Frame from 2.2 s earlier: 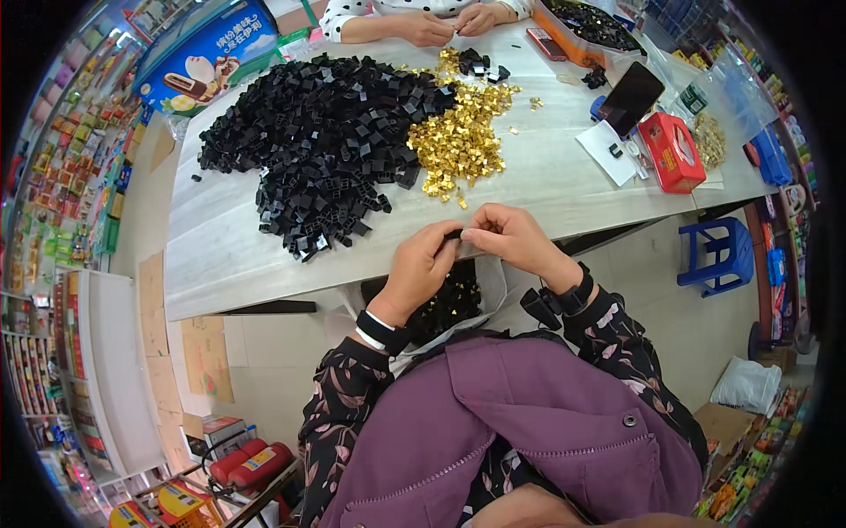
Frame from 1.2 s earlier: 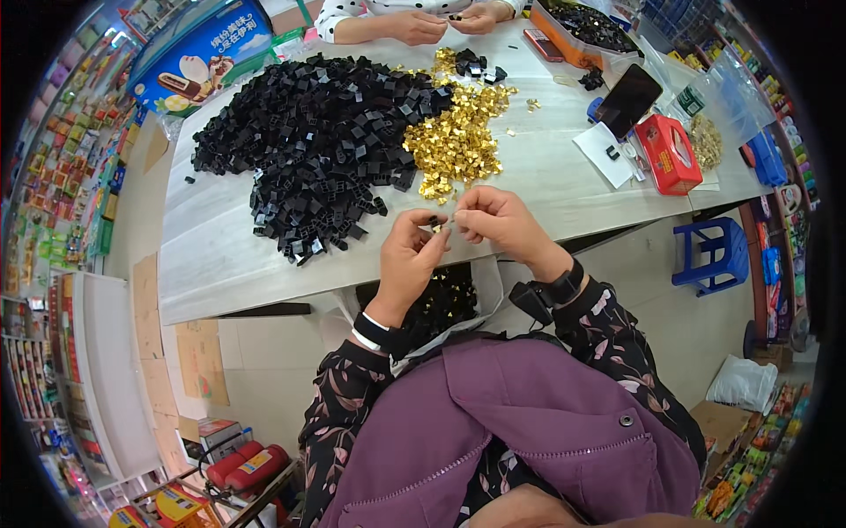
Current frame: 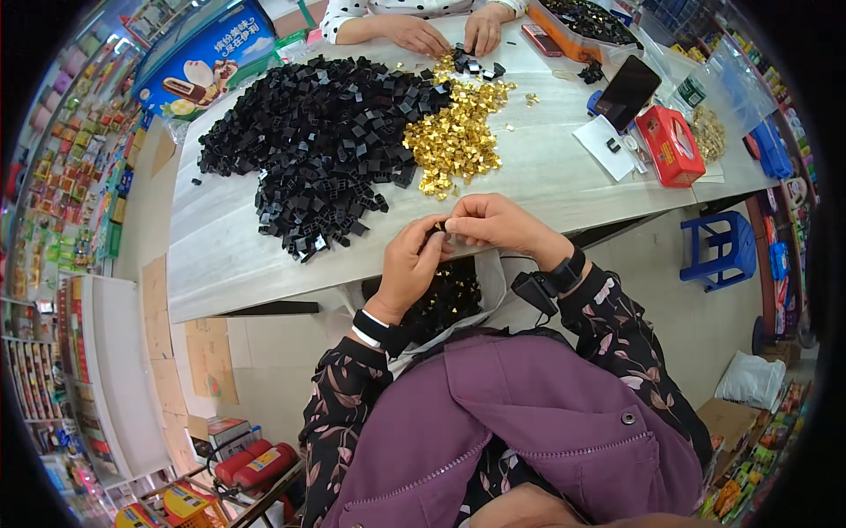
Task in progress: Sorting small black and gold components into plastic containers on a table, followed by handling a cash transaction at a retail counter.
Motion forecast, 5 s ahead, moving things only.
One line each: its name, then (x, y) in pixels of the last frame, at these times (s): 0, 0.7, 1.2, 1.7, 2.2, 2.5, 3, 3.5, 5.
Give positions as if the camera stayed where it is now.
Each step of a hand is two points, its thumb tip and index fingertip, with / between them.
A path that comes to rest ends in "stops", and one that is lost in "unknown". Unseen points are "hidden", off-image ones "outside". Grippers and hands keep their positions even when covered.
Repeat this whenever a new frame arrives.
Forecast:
small black plastic piece: hidden hidden (412, 210) (427, 216) (441, 225) (440, 226) (435, 224) (410, 213) (429, 221)
small gold metal clip: hidden hidden (452, 200) (453, 207) (450, 223) (448, 225) (443, 222) (419, 210) hidden
small gold metal clip: hidden hidden hidden hidden hidden hidden hidden (441, 196) (435, 218)
left hand: (438, 236)/(444, 220) (402, 193)/(400, 171) (420, 219)/(412, 209) (433, 222)/(427, 212) (440, 234)/(442, 219) (441, 236)/(446, 218) (434, 231)/(439, 215) (425, 221)/(422, 204) (435, 231)/(436, 212)
right hand: (451, 224)/(456, 231) (462, 200)/(464, 191) (461, 210)/(460, 201) (464, 209)/(467, 203) (455, 222)/(452, 218) (455, 224)/(457, 224) (444, 218)/(448, 224) (449, 201)/(451, 198) (443, 212)/(445, 219)

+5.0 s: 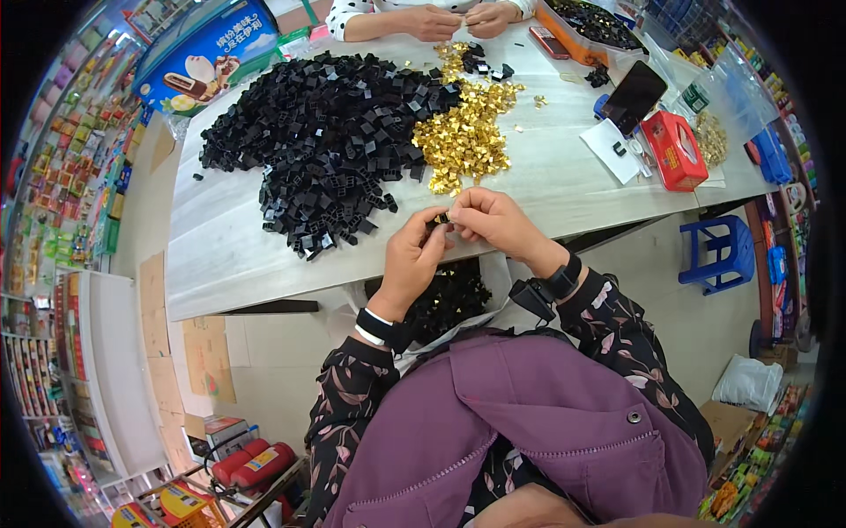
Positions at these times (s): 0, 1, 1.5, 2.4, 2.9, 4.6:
small black plastic piece: hidden hidden (419, 216) (447, 220) (450, 223) (441, 214)
left hand: (443, 230)/(445, 211) (440, 275)/(437, 252) (421, 224)/(412, 206) (448, 229)/(447, 212) (453, 232)/(454, 215) (448, 220)/(451, 205)
right hand: (453, 211)/(454, 218) (483, 187)/(484, 179) (487, 192)/(487, 190) (466, 214)/(467, 220) (463, 217)/(467, 226) (465, 211)/(462, 203)

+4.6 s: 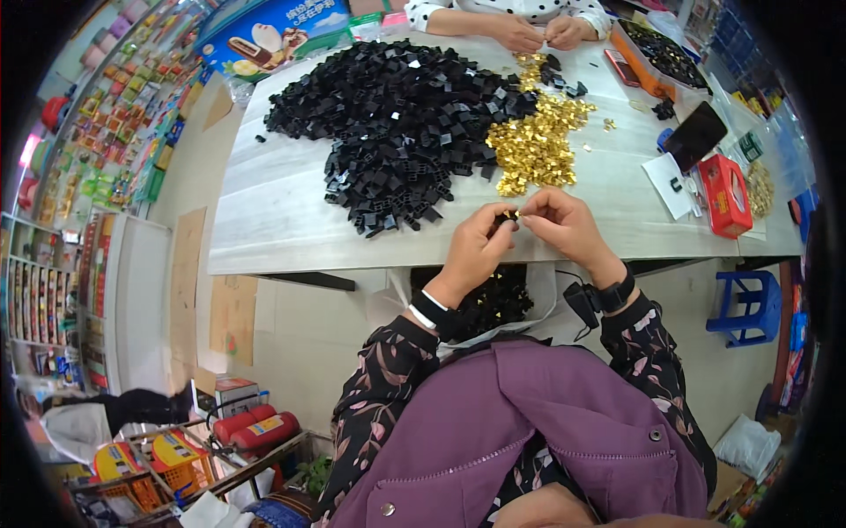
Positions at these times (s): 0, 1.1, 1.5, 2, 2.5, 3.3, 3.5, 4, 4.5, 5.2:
small black plastic piece: hidden hidden hidden hidden (484, 198) (483, 213) (478, 207) (479, 237) (469, 257) hidden
left hand: (510, 226)/(516, 212) (484, 200)/(487, 199) (454, 215)/(451, 208) (453, 214)/(451, 208) (491, 208)/(487, 195) (486, 209)/(490, 208) (486, 208)/(487, 205) (485, 244)/(490, 233) (469, 264)/(473, 251) (497, 290)/(493, 267)
right hand: (528, 220)/(527, 212) (530, 198)/(532, 198) (523, 190)/(527, 184) (528, 188)/(532, 182) (527, 197)/(530, 190) (534, 206)/(538, 204) (530, 194)/(534, 196) (501, 231)/(498, 229) (480, 252)/(487, 262) (541, 216)/(539, 222)

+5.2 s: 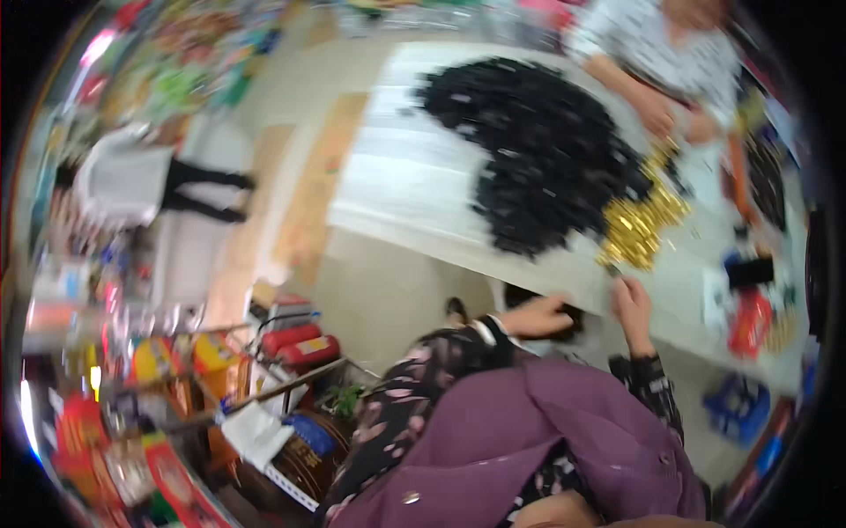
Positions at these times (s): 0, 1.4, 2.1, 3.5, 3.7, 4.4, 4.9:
left hand: (568, 323)/(570, 301) (370, 336)/(377, 329) (303, 265)/(315, 259) (178, 110)/(186, 103) (180, 99)/(184, 96) (215, 36)/(222, 34) (218, 32)/(224, 30)
right hand: (618, 283)/(614, 284) (539, 287)/(557, 280) (404, 246)/(419, 247) (300, 98)/(309, 97) (301, 86)/(311, 86) (317, 41)/(324, 42) (300, 38)/(306, 39)

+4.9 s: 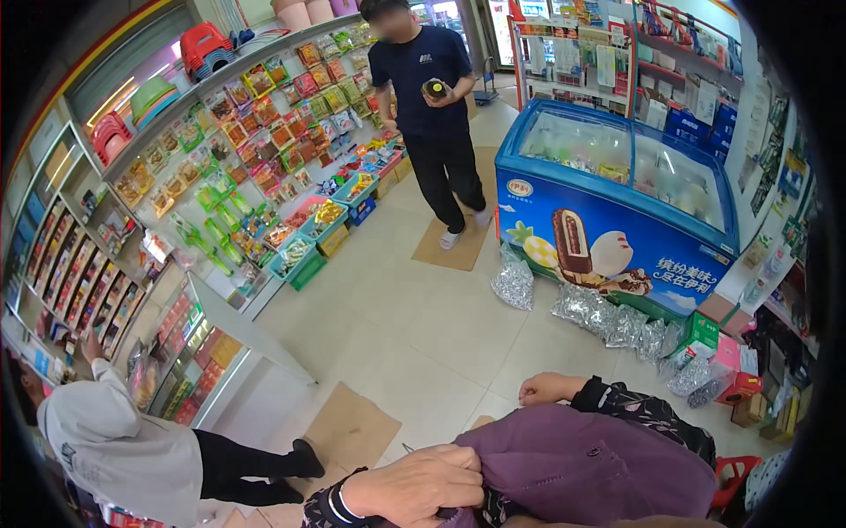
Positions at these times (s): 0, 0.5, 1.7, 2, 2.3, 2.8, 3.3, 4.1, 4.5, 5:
left hand: (461, 516)/(473, 503) (488, 420)/(494, 405) (463, 201)/(465, 196) (427, 182)/(429, 177) (395, 152)/(400, 148) (345, 152)/(346, 150) (302, 159)/(302, 159) (239, 186)/(238, 187) (211, 206)/(209, 206) (185, 221)/(183, 222)
right hand: (522, 404)/(524, 400) (536, 356)/(537, 355) (473, 237)/(476, 240) (448, 215)/(451, 219) (418, 189)/(420, 194) (359, 186)/(360, 190) (325, 184)/(326, 188) (242, 230)/(244, 234) (218, 248)/(220, 252) (192, 267)/(195, 270)

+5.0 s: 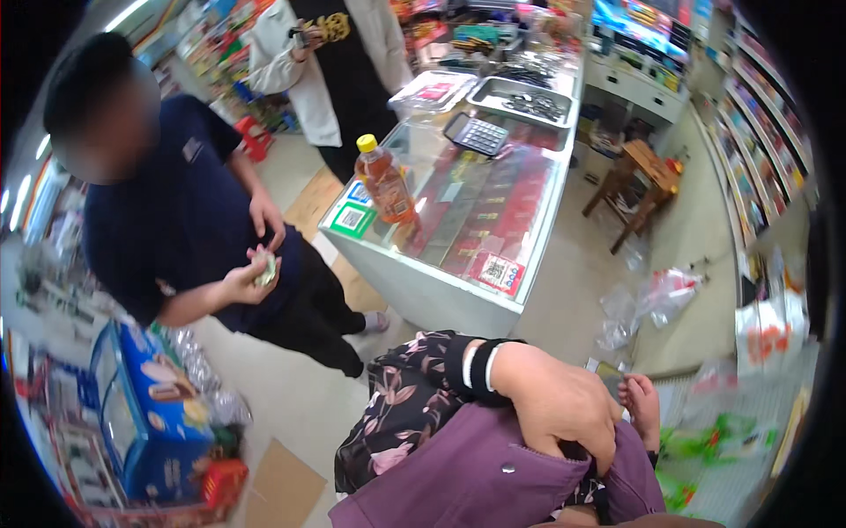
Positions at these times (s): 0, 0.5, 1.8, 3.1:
folded pale green banknotes: (266, 271) (266, 271) (429, 225) (477, 199)
left hand: (563, 476)/(592, 471) (618, 362)/(644, 344) (496, 260)/(496, 258) (459, 265)/(426, 259)
right hand: (629, 381)/(623, 379) (622, 291)/(616, 291) (437, 234)/(415, 237) (470, 227)/(460, 229)

